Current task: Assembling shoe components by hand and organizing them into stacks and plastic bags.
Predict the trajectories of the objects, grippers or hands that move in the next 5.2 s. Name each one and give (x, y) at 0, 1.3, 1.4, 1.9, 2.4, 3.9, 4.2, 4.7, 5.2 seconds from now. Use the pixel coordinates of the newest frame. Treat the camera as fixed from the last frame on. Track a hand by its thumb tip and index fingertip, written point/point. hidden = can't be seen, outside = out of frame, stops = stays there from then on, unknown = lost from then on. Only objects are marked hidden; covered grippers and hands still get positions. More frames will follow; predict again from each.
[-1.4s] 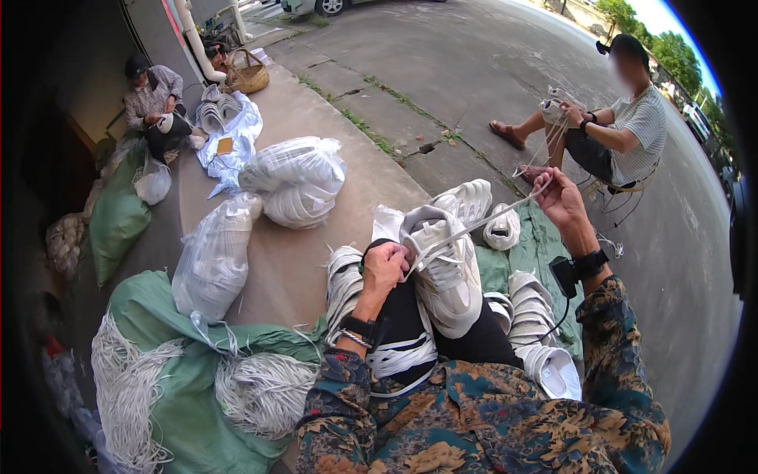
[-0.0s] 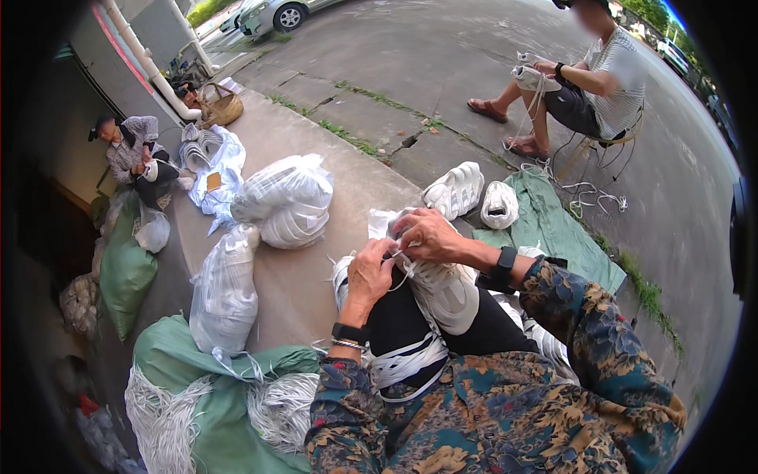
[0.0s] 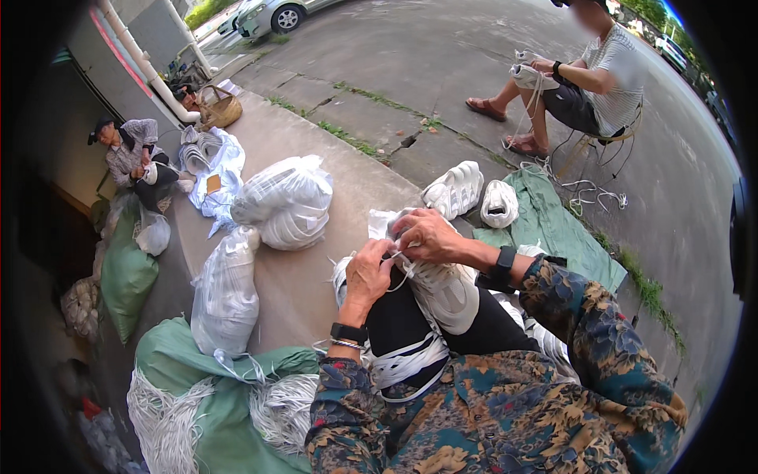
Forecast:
white sneaker upper: (441, 284) (441, 273) (441, 273) (443, 276) (445, 277) (438, 271) (441, 269) (441, 268) (451, 253)
white shoelace: (405, 263) (427, 262) (427, 260) (431, 254) (430, 257) (415, 255) (410, 254) (412, 254) (447, 229)
left hand: (391, 259)/(391, 245) (414, 236)/(418, 244) (413, 235)/(415, 241) (420, 234)/(421, 230) (398, 242)/(398, 240) (395, 267)/(393, 265) (393, 272)/(394, 274) (389, 282)/(393, 283) (412, 258)/(417, 240)
right hand: (407, 255)/(403, 252) (443, 233)/(444, 236) (439, 235)/(440, 236) (444, 232)/(439, 225) (442, 234)/(427, 223) (441, 227)/(447, 234) (439, 233)/(446, 234) (432, 212)/(432, 211) (456, 200)/(447, 197)

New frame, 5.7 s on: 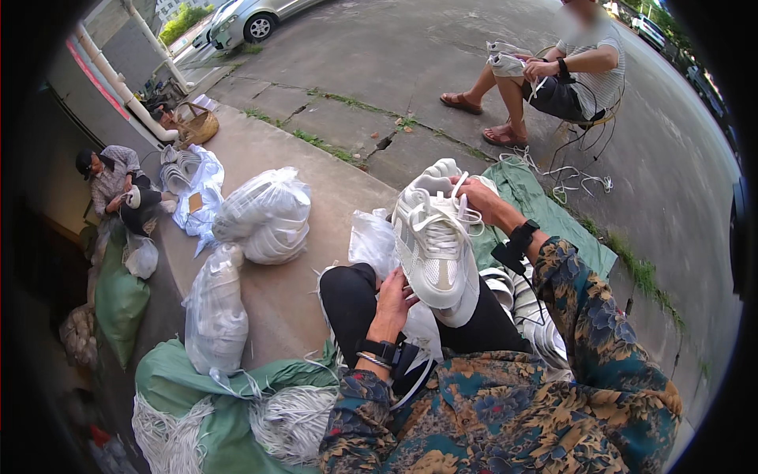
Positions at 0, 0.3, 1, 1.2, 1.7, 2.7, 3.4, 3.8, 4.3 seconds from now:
white sneaker upper: (436, 249) (424, 258) (444, 256) (446, 246) (553, 266) (621, 320) (585, 357) (576, 366) (576, 363)
white shoelace: (441, 223) (420, 236) (444, 236) (448, 234) (549, 261) hidden hidden hidden hidden
clear plastic bag: (373, 243) (373, 243) (382, 243) (386, 237) (434, 268) (444, 260) (452, 277) (441, 276) (401, 301)
small bunch of white laces: (423, 338) (421, 353) (422, 355) (413, 357) hidden hidden hidden hidden (364, 385)
left hand: (403, 267)/(410, 265) (418, 291)/(423, 281) (422, 281)/(432, 278) (407, 284)/(418, 283) (378, 303)/(393, 306) (396, 305)/(407, 308) (397, 320)/(400, 321) (398, 345)/(398, 332) (401, 362)/(399, 341)
right hand: (452, 194)/(441, 190) (426, 206)/(419, 210) (451, 203)/(444, 212) (467, 193)/(454, 198) (585, 233)/(574, 231) (593, 310)/(610, 299) (546, 342)/(559, 345) (535, 352)/(553, 348) (533, 340)/(554, 344)

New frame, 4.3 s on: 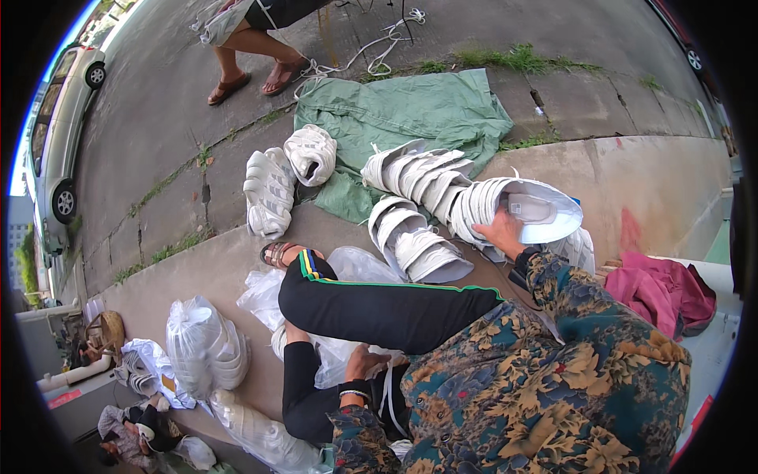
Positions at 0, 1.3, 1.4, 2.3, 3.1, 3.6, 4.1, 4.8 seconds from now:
white sneaker upper: (537, 210) (524, 195) (522, 192) (526, 191) (541, 190) (541, 196) (528, 215) (529, 183)
clear plastic bag: (332, 338) (294, 347) (290, 349) (321, 331) (290, 341) (302, 338) (308, 340) (274, 332)
small bunch of white laces: (388, 391) (337, 412) (337, 415) (374, 397) stops
left hand: (391, 355)/(374, 337) (227, 381)/(233, 381) (226, 393)/(229, 386) (349, 381)/(319, 357) (206, 381)/(209, 371) (244, 353)/(253, 344) (319, 367)/(287, 352) (208, 360)/(218, 343)
right hand: (476, 228)/(499, 210) (478, 224)/(491, 201) (480, 222)/(493, 201) (484, 221)/(496, 200) (496, 214)/(499, 196) (490, 218)/(504, 198) (477, 241)/(491, 205) (501, 191)/(499, 178)

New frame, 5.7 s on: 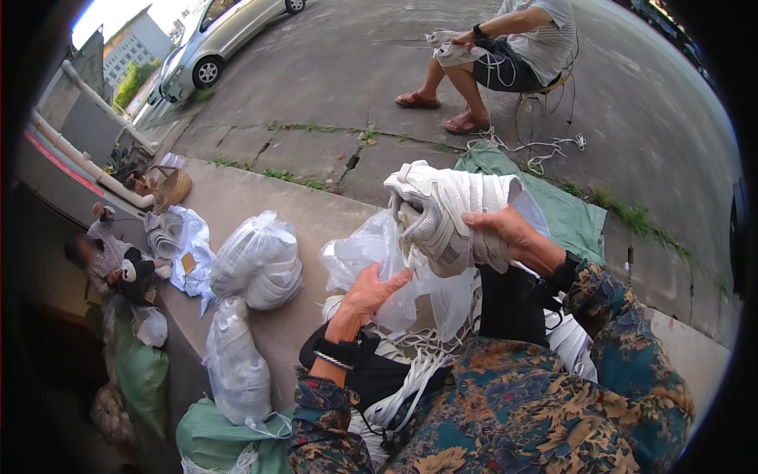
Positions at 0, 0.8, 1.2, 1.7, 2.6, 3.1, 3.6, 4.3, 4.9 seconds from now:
stack of white shoe uppers: (456, 217) hidden hidden hidden hidden hidden hidden hidden (388, 268)
clear plastic bag: (397, 270) (399, 267) (420, 257) (425, 256) (406, 257) (400, 258) (386, 270) (384, 253) (377, 275)
left hand: (399, 268)/(395, 270) (483, 295)/(482, 303) (475, 285)/(450, 262) (567, 344)/(566, 303) (423, 327)/(403, 317) (454, 318)/(469, 298) (414, 333)/(407, 328) (465, 315)/(466, 311) (442, 351)/(444, 349)

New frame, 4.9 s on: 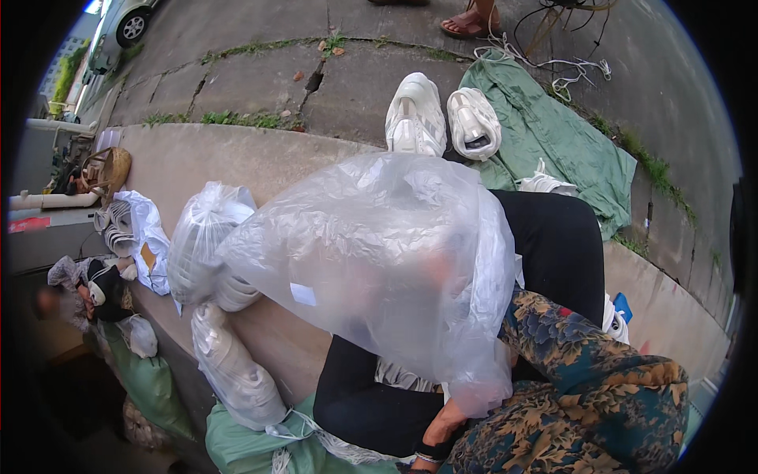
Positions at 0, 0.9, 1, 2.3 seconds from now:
stack of white shoe uppers: (391, 243) (437, 260) (445, 261) (463, 258)
clear plastic bag: (379, 263) (389, 285) (398, 286) (393, 246)
left hand: (480, 370)/(480, 361) (418, 412)/(417, 373) (421, 398)/(417, 371) (394, 383)/(391, 376)
right hand: (419, 253)/(425, 235) (420, 267)/(420, 258) (424, 273)/(418, 265) (546, 285)/(543, 273)

